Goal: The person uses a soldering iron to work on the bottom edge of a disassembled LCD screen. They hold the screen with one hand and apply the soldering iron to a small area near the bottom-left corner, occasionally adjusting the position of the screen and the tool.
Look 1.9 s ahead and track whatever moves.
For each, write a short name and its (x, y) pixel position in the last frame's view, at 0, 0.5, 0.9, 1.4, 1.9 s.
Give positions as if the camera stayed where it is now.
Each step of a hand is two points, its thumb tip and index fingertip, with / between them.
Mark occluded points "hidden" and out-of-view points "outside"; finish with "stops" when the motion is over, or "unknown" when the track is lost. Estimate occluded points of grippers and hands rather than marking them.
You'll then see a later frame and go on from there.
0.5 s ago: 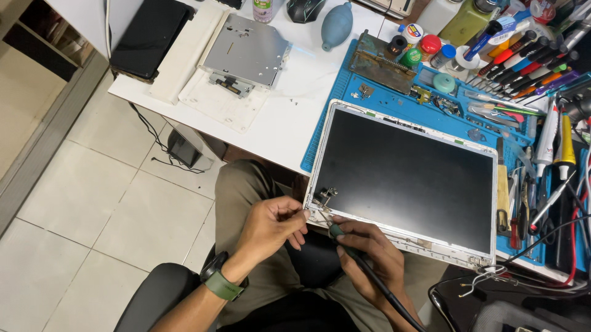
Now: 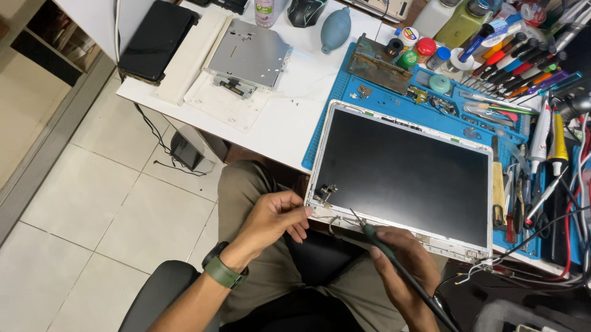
green-handled soldering iron: (386, 251) (451, 290) (362, 264) (364, 249) (362, 242)
right hand: (374, 250)/(378, 239) (439, 286)/(452, 279) (350, 260)/(353, 245) (350, 243)/(350, 229) (350, 238)/(345, 223)

